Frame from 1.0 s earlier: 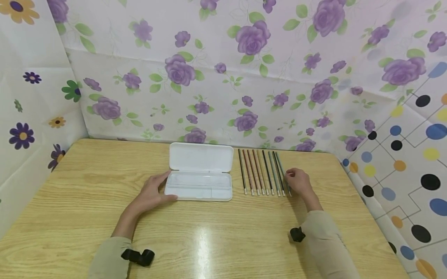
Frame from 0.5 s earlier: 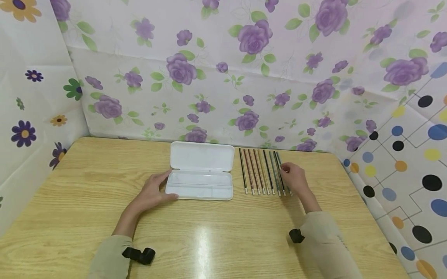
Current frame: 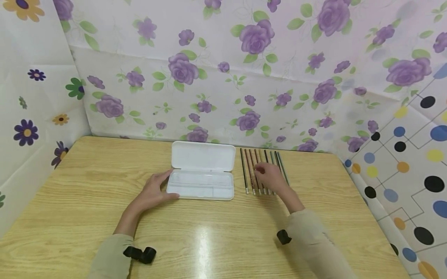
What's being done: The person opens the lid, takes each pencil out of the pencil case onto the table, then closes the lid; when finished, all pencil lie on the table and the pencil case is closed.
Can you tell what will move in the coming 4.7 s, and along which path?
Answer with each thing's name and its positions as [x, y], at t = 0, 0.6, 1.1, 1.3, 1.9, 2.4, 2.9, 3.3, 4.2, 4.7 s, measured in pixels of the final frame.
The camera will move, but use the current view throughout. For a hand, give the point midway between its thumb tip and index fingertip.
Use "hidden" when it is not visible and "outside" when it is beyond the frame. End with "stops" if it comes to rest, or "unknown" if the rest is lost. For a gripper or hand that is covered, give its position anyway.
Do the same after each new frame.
yellow pencil: hidden hidden [197, 184] [197, 184] [197, 184] [200, 174] [213, 163] [245, 165] [289, 173] [290, 174]
right hand: [250, 169] [214, 176] [205, 183] [204, 184] [205, 183] [209, 178] [219, 172] [243, 168] [284, 170] [287, 175]

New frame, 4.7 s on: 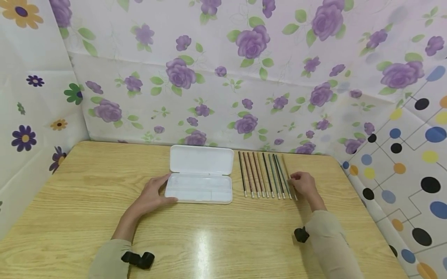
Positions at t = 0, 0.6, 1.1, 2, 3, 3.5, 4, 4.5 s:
white plastic pencil case: [200, 176] [200, 176] [200, 176] [200, 177] [198, 188] stops
right hand: [286, 178] [285, 176] [274, 159] [225, 150] [216, 186] [215, 192] [215, 192] unknown

